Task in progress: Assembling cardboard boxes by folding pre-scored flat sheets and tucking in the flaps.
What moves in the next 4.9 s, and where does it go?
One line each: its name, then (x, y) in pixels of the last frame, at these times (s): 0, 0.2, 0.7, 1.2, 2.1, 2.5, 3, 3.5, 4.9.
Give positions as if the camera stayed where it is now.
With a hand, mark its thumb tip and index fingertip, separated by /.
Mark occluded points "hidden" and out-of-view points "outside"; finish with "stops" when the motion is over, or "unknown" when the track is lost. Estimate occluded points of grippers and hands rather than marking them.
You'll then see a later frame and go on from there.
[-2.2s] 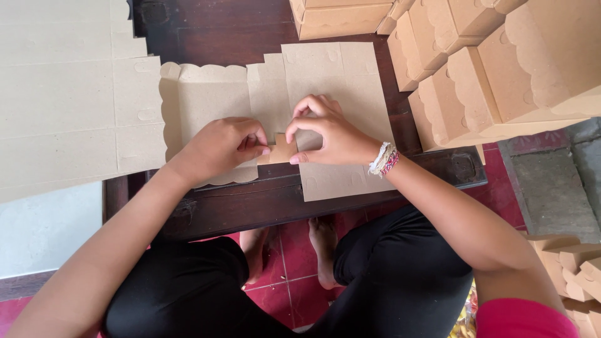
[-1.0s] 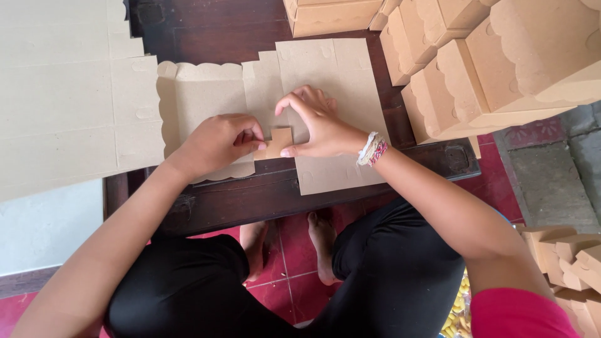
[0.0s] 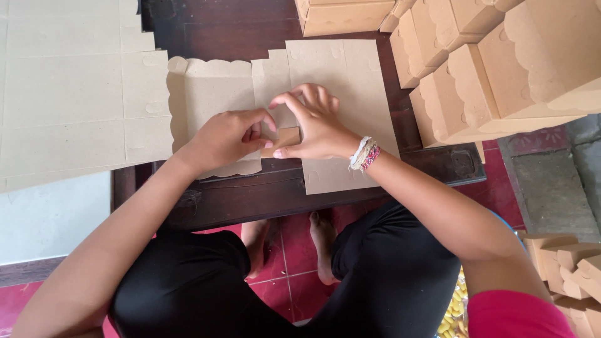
scallop-edged cardboard box blank: (284, 115) (284, 114) (283, 116) (286, 115) (285, 116) (284, 116) (286, 115) (285, 113) (242, 156)
left hand: (265, 145)/(271, 128) (265, 145)/(271, 130) (266, 145)/(263, 139) (266, 146)/(263, 140) (266, 145)/(267, 138) (267, 145)/(269, 140) (274, 157)/(270, 138) (269, 142)/(271, 147) (172, 25)/outside
right hand: (277, 156)/(274, 105) (272, 156)/(265, 95) (265, 159)/(254, 96) (260, 158)/(251, 86) (275, 159)/(274, 92) (285, 158)/(284, 93) (284, 153)/(280, 100) (329, 85)/(322, 58) (285, 195)/(295, 197)

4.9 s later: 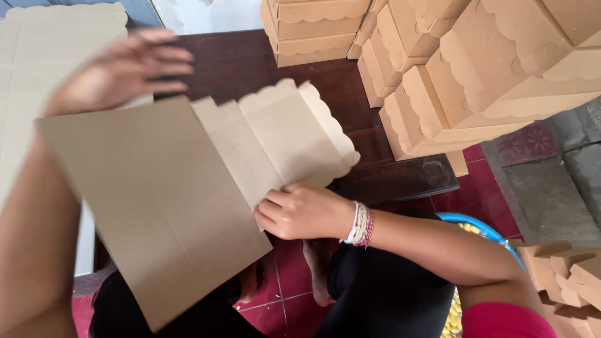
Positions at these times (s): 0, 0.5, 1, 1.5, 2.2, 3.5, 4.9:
scallop-edged cardboard box blank: (218, 178) (230, 167) (232, 164) stops
left hand: (151, 68)/(173, 37) (258, 190)/(254, 192) (267, 224)/(243, 198) (251, 185)/(246, 180) (243, 173)/(244, 174) (263, 187)/(248, 163) (254, 177)/(247, 160)
right hand: (260, 213)/(270, 215) (274, 210)/(270, 196) (292, 202)/(292, 190) (287, 183)/(292, 182) (284, 174)/(286, 172) (278, 188)/(285, 169) (251, 199)/(259, 165)

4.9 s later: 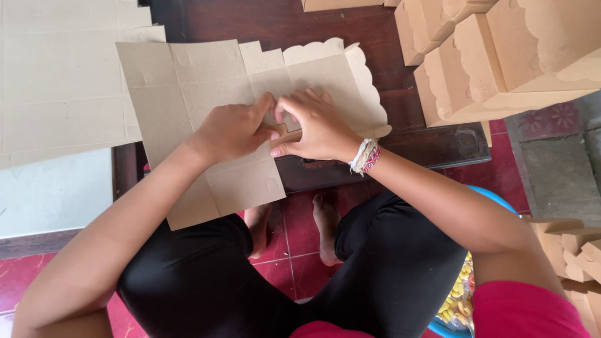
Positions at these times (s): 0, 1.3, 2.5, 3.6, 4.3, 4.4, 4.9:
scallop-edged cardboard box blank: (252, 116) (252, 117) (253, 117) (310, 159) (279, 152) (276, 152) (270, 107)
left hand: (273, 134)/(267, 116) (268, 135)/(267, 115) (274, 133)/(269, 118) (274, 194)/(252, 198) (208, 141)/(206, 146) (209, 140)/(205, 146) (212, 131)/(204, 134)
right hand: (271, 157)/(280, 122) (267, 162)/(282, 123) (298, 152)/(291, 89) (352, 93)/(340, 93) (363, 136)/(319, 131) (361, 142)/(319, 131) (332, 127)/(327, 123)

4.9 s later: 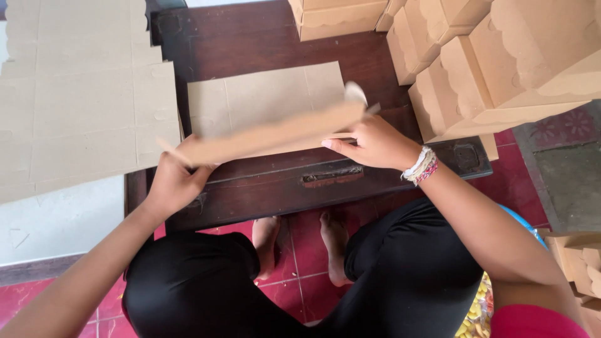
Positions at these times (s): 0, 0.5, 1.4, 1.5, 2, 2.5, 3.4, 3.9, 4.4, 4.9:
scallop-edged cardboard box blank: (270, 131) (287, 145) (301, 189) (301, 192) (299, 164) (289, 73) (281, 79) (275, 75) (269, 73) (284, 135)
left hand: (217, 157)/(210, 160) (242, 173)/(231, 109) (227, 174)/(236, 150) (231, 170)/(239, 144) (219, 140)/(235, 127) (223, 122)/(199, 151) (222, 146)/(193, 164) (213, 143)/(188, 151) (267, 180)/(245, 137) (255, 167)/(211, 98)
right hand: (329, 147)/(325, 144) (360, 134)/(335, 133) (356, 162)/(341, 141) (354, 161)/(342, 141) (353, 141)/(346, 119) (357, 115)/(361, 108) (354, 116)/(361, 110) (342, 117)/(352, 108) (347, 136)/(366, 141) (231, 176)/(206, 154)

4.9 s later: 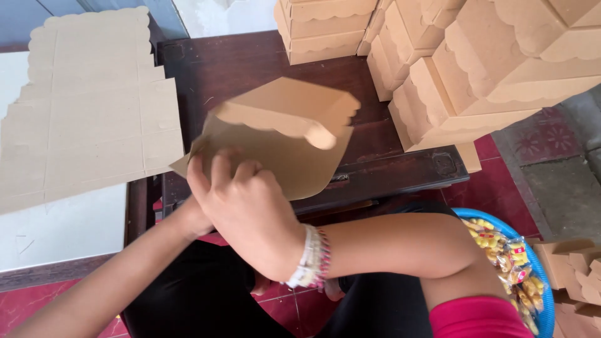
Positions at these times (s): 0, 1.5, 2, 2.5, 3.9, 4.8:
scallop-edged cardboard box blank: (272, 143) (238, 109) (244, 105) (241, 105) stops
left hand: (247, 173)/(208, 113) (252, 210)/(255, 173) (244, 176)/(250, 168) (236, 154)/(232, 151) (237, 149)/(241, 140) (241, 150)/(248, 141)
right hand: (225, 177)/(203, 158) (293, 172)/(290, 169) (305, 159)/(293, 156) (305, 129)/(302, 108) (285, 148)/(289, 133) (274, 154)/(287, 136)

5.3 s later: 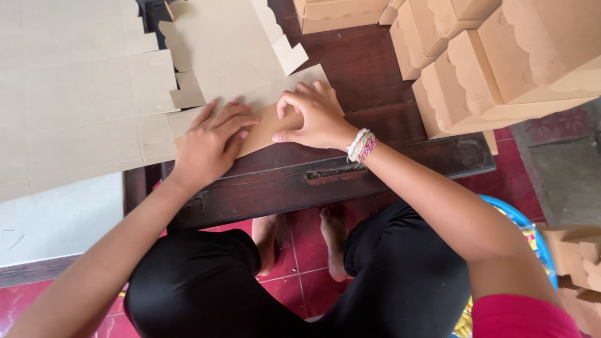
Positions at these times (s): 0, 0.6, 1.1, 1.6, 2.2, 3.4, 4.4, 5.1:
scallop-edged cardboard box blank: (244, 75) (244, 77) (245, 78) (244, 78) (244, 77) (243, 75) (254, 82) (256, 138)
left hand: (247, 132)/(257, 121) (239, 131)/(256, 122) (221, 130)/(256, 122) (210, 129)/(244, 119) (213, 130)/(244, 128) (210, 134)/(250, 117) (257, 140)/(254, 135) (178, 157)/(170, 182)
right hand: (276, 141)/(286, 118) (264, 146)/(276, 121) (257, 149)/(269, 123) (240, 155)/(252, 120) (225, 161)/(240, 121) (288, 140)/(312, 101) (342, 106)/(338, 81) (312, 186)/(307, 163)

